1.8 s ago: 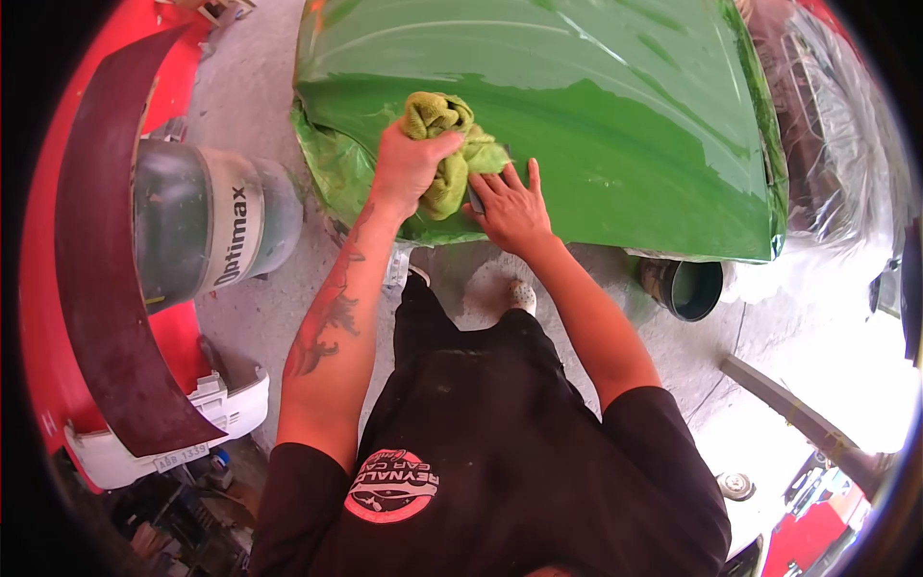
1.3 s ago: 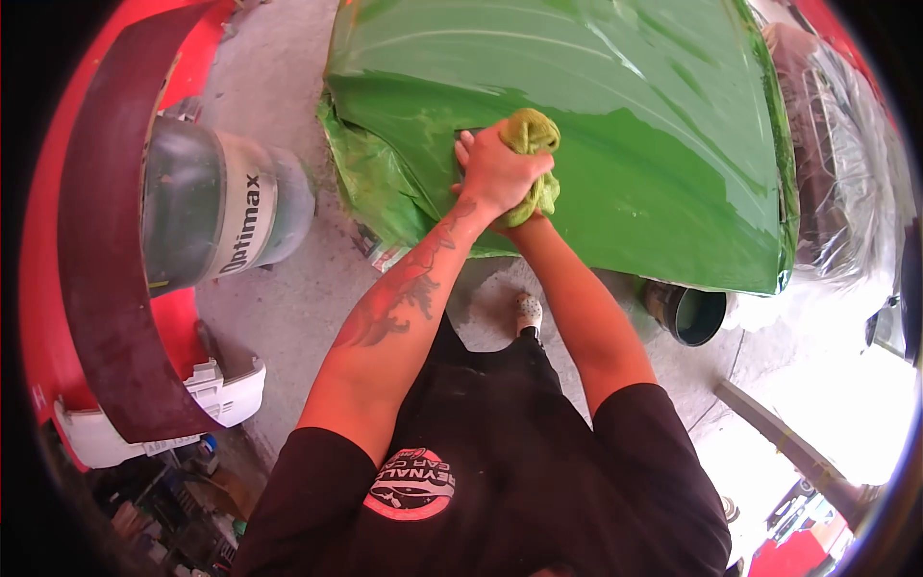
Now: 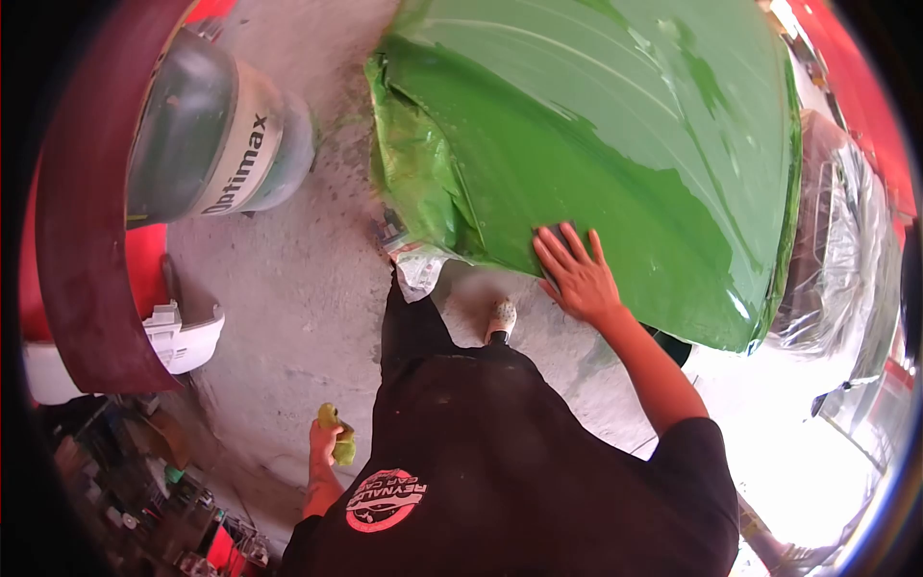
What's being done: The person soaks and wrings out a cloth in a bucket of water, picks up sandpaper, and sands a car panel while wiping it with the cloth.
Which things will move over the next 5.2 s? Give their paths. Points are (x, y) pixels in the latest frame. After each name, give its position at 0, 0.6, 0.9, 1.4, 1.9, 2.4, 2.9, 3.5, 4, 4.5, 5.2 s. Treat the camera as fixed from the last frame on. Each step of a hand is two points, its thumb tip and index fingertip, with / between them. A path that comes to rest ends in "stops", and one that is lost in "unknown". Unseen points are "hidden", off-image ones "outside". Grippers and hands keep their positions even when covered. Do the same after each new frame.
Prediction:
yellow-green cloth: (337, 434) (327, 425) (335, 419) (324, 386) (333, 416) (336, 422) (337, 403) (325, 408) (326, 409) (316, 387) (322, 382)
dark sandpaper pad: (555, 248) (403, 77) (499, 199) (510, 252) (430, 97) (400, 53) (677, 272) (490, 121) (702, 283) (531, 187) (528, 244)
left hand: (339, 427)/(328, 418) (327, 423)/(315, 414) (335, 418)/(326, 409) (327, 384)/(318, 373) (335, 417)/(325, 407) (336, 420)/(325, 411) (339, 402)/(329, 392) (326, 406)/(316, 395) (329, 408)/(318, 397) (318, 388)/(309, 375) (327, 390)/(317, 373)
right hand: (541, 284)/(539, 241) (394, 102)/(391, 76) (485, 234)/(482, 193) (496, 288)/(492, 250) (427, 122)/(414, 93) (398, 86)/(391, 62) (662, 266)/(687, 251) (457, 144)/(481, 110) (683, 270)/(704, 263) (489, 215)/(516, 175) (490, 268)/(517, 229)

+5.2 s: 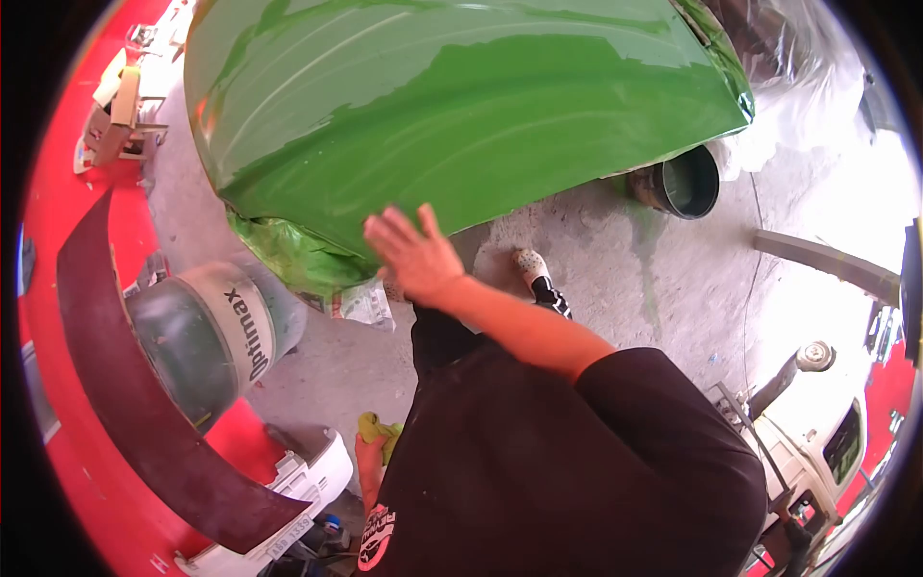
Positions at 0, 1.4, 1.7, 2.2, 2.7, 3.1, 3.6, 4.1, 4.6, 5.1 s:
yellow-green cloth: (379, 434) (402, 446) (404, 448) (394, 441) (422, 443) (434, 450) (434, 453) (417, 434) (417, 453) (418, 453)
dark sandpaper pad: (391, 231) (368, 243) (437, 222) (336, 224) (287, 208) (241, 208) (245, 202) (411, 124) (235, 192) (289, 175)
left hand: (385, 438)/(373, 430) (400, 445)/(393, 440) (403, 447)/(396, 442) (392, 442)/(384, 437) (420, 444)/(414, 441) (430, 450)/(425, 447) (432, 454)/(425, 451) (415, 436)/(408, 431) (415, 453)/(409, 451) (414, 453)/(407, 449)
right hand: (381, 273)/(369, 230) (383, 281)/(355, 254) (457, 259)/(425, 239) (352, 260)/(327, 237) (306, 231)/(282, 220) (253, 222)/(241, 215) (259, 220)/(244, 208) (423, 154)/(393, 130) (251, 211)/(235, 202) (297, 204)/(278, 184)

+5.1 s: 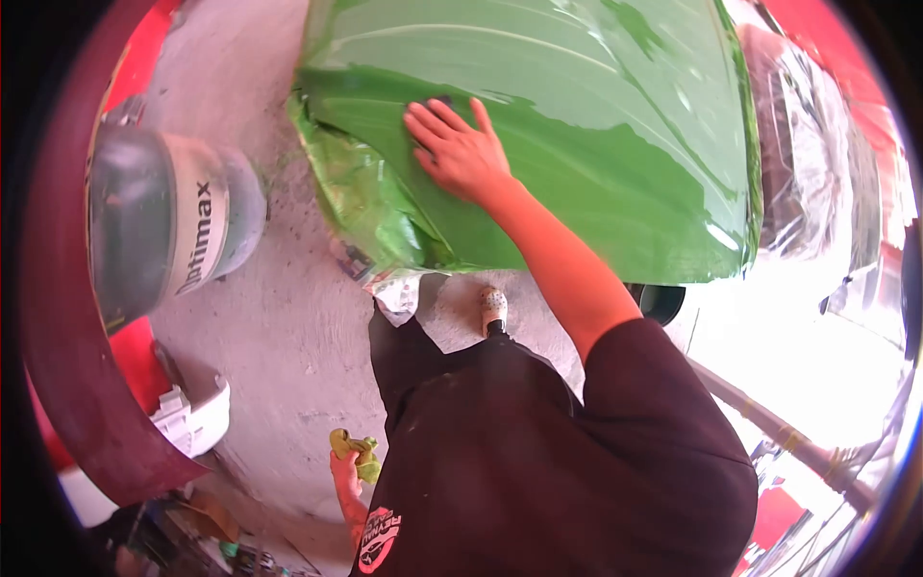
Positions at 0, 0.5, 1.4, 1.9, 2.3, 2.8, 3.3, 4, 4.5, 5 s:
yellow-green cloth: (358, 453) (347, 436) (353, 456) (353, 434) (364, 442) (356, 464) (331, 456) (431, 151) (509, 110) (500, 113)
dark sandpaper pad: (433, 117) (642, 211) (353, 104) (575, 257) (512, 197) (330, 110) (447, 211) (435, 182) (625, 211) (667, 263)
left hand: (355, 452)/(344, 444) (346, 435)/(336, 425) (352, 455)/(343, 450) (352, 435)/(341, 425) (362, 442)/(352, 434) (356, 464)/(345, 458) (317, 453)/(311, 443) (441, 148)/(446, 118) (500, 127)/(522, 85) (493, 156)/(518, 84)
right hand: (419, 152)/(410, 115) (623, 228)/(636, 197) (346, 149)/(336, 111) (557, 299)/(560, 256) (498, 242)/(491, 195) (323, 143)/(315, 113) (432, 250)/(430, 206) (393, 207)/(415, 173) (599, 196)/(636, 201) (653, 249)/(675, 254)

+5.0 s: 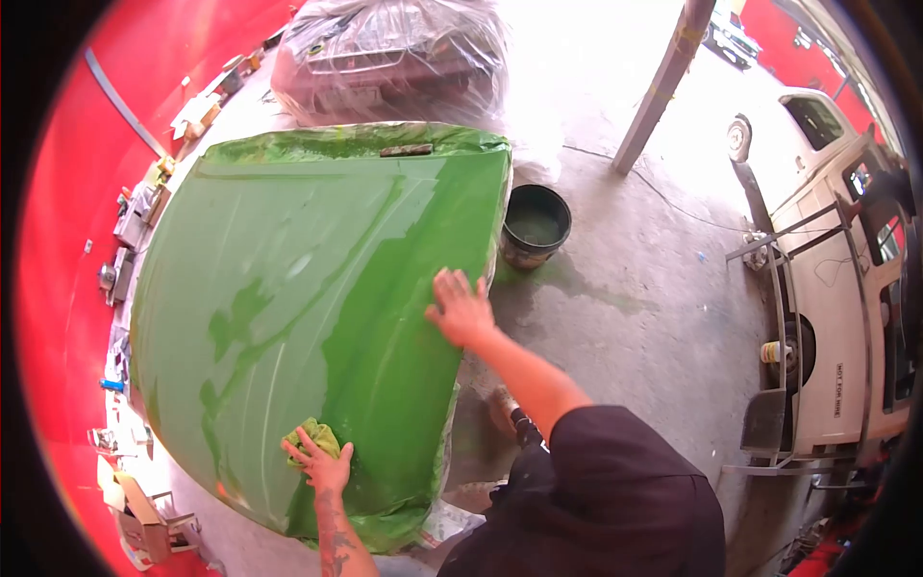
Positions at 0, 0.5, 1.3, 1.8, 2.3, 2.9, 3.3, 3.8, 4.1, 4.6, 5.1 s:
yellow-green cloth: (313, 444) (313, 444) (312, 443) (315, 443) (298, 484) stops
dark sandpaper pad: (448, 288) (397, 448) (446, 321) (380, 386) (398, 330) (354, 410) (326, 463) (397, 465) (347, 492) (408, 477) (350, 449)
left hand: (346, 451)/(291, 429) (350, 450)/(293, 428) (352, 450)/(293, 427) (349, 452)/(296, 426) (308, 500)/(286, 472) (292, 495)/(286, 460) (285, 491)/(288, 457) (290, 491)/(289, 457) (293, 491)/(292, 458) (293, 493)/(291, 458) (298, 500)/(288, 457)
right hand: (430, 310)/(441, 275) (406, 488)/(383, 454) (437, 349)/(436, 313) (375, 418)/(365, 384) (387, 354)/(384, 321) (378, 428)/(348, 419) (353, 480)/(326, 479) (426, 482)/(395, 478) (375, 511)/(346, 505) (438, 494)/(405, 490) (371, 474)/(343, 457)

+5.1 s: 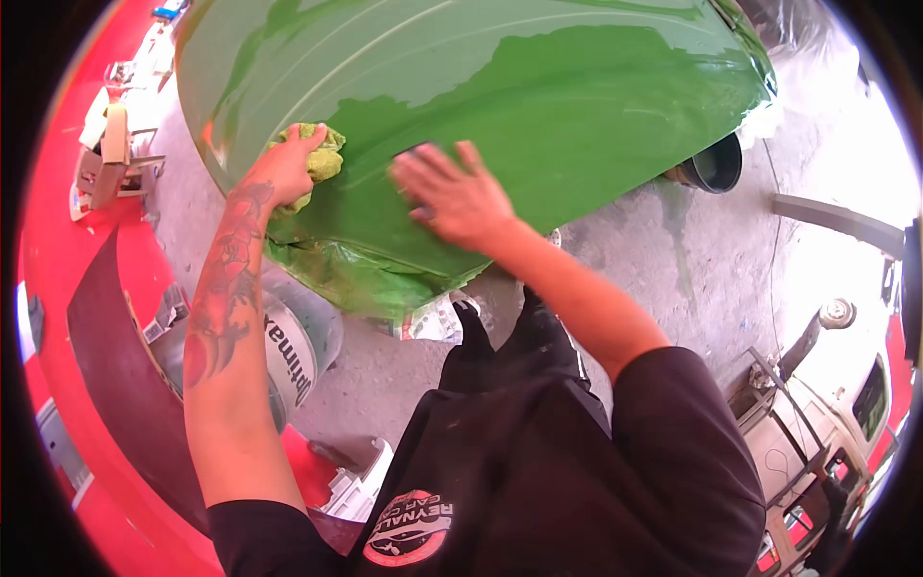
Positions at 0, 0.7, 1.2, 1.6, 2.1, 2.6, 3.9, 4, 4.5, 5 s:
yellow-green cloth: (313, 160) (313, 162) (316, 164) (314, 165) (313, 168) (313, 164) (403, 188) stops
dark sandpaper pad: (417, 164) (436, 224) (464, 185) (603, 89) (514, 118) (624, 131) (698, 73) (720, 73) (730, 78) (676, 68)
left hand: (293, 185)/(323, 126) (297, 183)/(325, 125) (300, 184)/(325, 126) (298, 186)/(324, 125) (298, 188)/(322, 125) (300, 189)/(320, 126) (419, 192)/(379, 131) (415, 194)/(376, 134) stops
right hand: (414, 213)/(398, 168) (422, 275)/(415, 227) (439, 224)/(450, 176) (580, 106)/(599, 75) (492, 148)/(510, 104) (594, 145)/(628, 120) (681, 72)/(700, 59) (703, 68)/(719, 61) (713, 77)/(730, 68) (653, 72)/(678, 56)

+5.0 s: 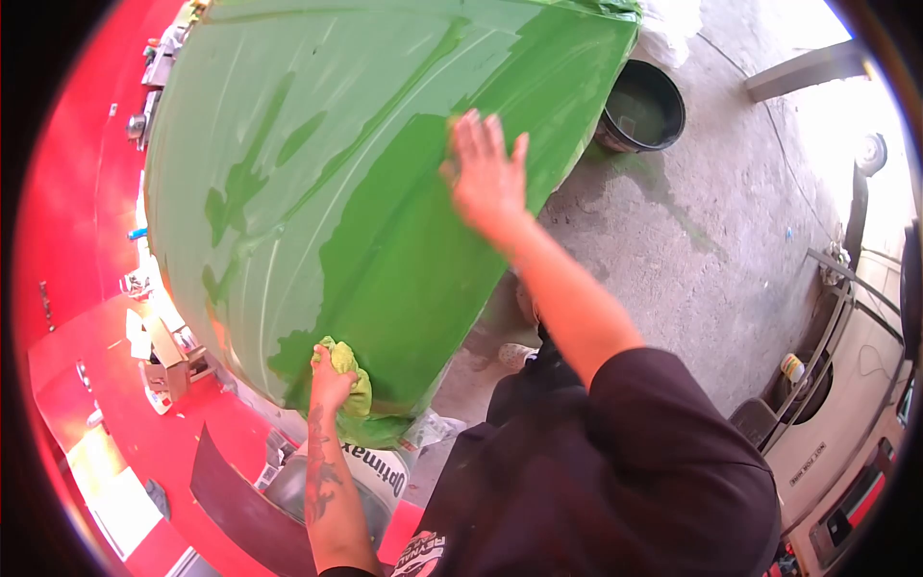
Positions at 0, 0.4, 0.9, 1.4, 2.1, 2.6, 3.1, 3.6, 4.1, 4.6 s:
yellow-green cloth: (346, 375) (344, 375) (342, 373) (338, 370) (364, 368) (387, 366) stops
dark sandpaper pad: (469, 136) (439, 234) (513, 149) (457, 273) (530, 109) (593, 34) (612, 31) (586, 30) (588, 50) (498, 246)
right hand: (448, 166)/(462, 121) (436, 269)/(427, 223) (491, 178)/(512, 133) (455, 304)/(450, 260) (520, 136)/(523, 97) (602, 30)/(593, 27) (606, 48)/(605, 10) (553, 48)/(568, 12) (566, 69)/(578, 30) (507, 285)/(474, 241)

